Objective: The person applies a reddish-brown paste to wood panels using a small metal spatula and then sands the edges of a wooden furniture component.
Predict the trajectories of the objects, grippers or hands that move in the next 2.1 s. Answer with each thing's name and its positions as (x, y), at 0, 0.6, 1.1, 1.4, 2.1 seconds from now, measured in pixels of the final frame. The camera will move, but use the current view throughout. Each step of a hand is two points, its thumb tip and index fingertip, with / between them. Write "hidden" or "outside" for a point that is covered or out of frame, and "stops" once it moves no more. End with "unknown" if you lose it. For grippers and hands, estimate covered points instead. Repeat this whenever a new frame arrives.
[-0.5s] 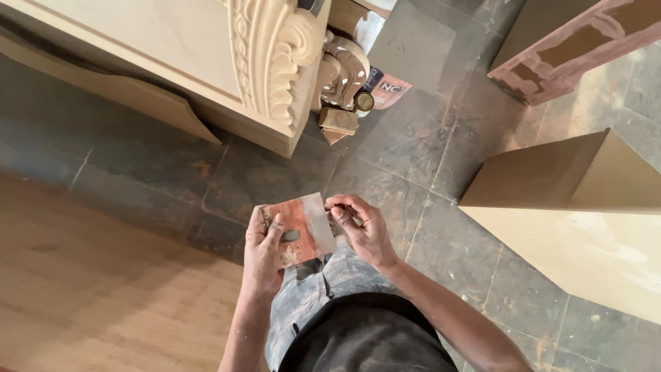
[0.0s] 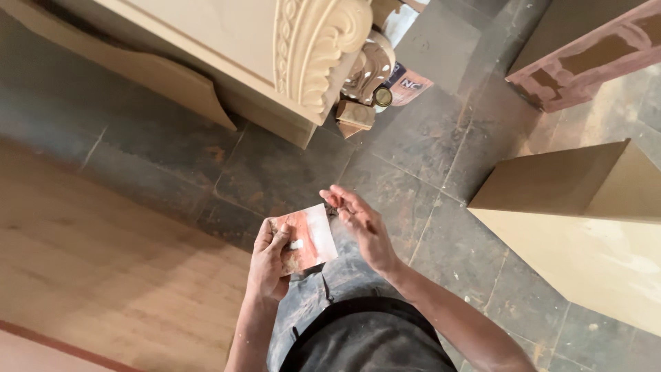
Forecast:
paste-stained flat metal spatula: (304, 239) (257, 216) (228, 147) (200, 131) (55, 154)
left hand: (286, 223)/(290, 224) (236, 198)/(243, 197) (206, 126)/(212, 124) (175, 105)/(182, 105) (27, 131)/(34, 130)
right hand: (343, 213)/(333, 187) (294, 224)/(273, 187) (274, 159)/(249, 120) (242, 137)/(215, 99) (116, 157)/(64, 127)

